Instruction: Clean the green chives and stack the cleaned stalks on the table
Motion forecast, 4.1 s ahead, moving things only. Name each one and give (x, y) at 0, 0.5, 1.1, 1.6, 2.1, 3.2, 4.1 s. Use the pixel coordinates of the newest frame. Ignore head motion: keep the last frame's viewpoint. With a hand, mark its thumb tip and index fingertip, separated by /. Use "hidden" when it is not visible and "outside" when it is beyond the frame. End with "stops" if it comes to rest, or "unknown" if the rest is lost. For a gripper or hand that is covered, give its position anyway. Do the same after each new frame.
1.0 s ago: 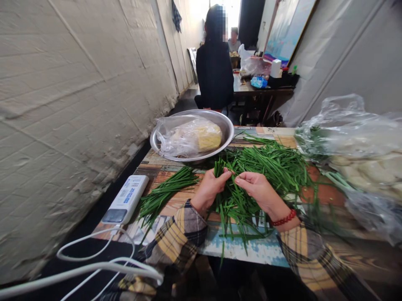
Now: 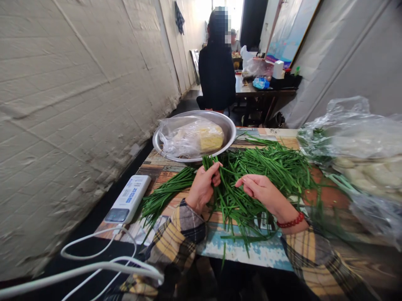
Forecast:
small bunch of green chives: (213, 176) (206, 173) (201, 172) (211, 177) (219, 181) (224, 182) (198, 169)
left hand: (221, 164)/(221, 167) (210, 160)/(212, 163) (207, 156)/(209, 161) (222, 164)/(223, 169) (234, 172)/(234, 177) (239, 174)/(235, 180) (203, 155)/(205, 158)
right hand: (241, 178)/(236, 188) (250, 173)/(246, 179) (235, 189)/(235, 191) (240, 180)/(239, 185) (237, 185)/(235, 186) (240, 180)/(238, 185) (244, 186)/(243, 185)

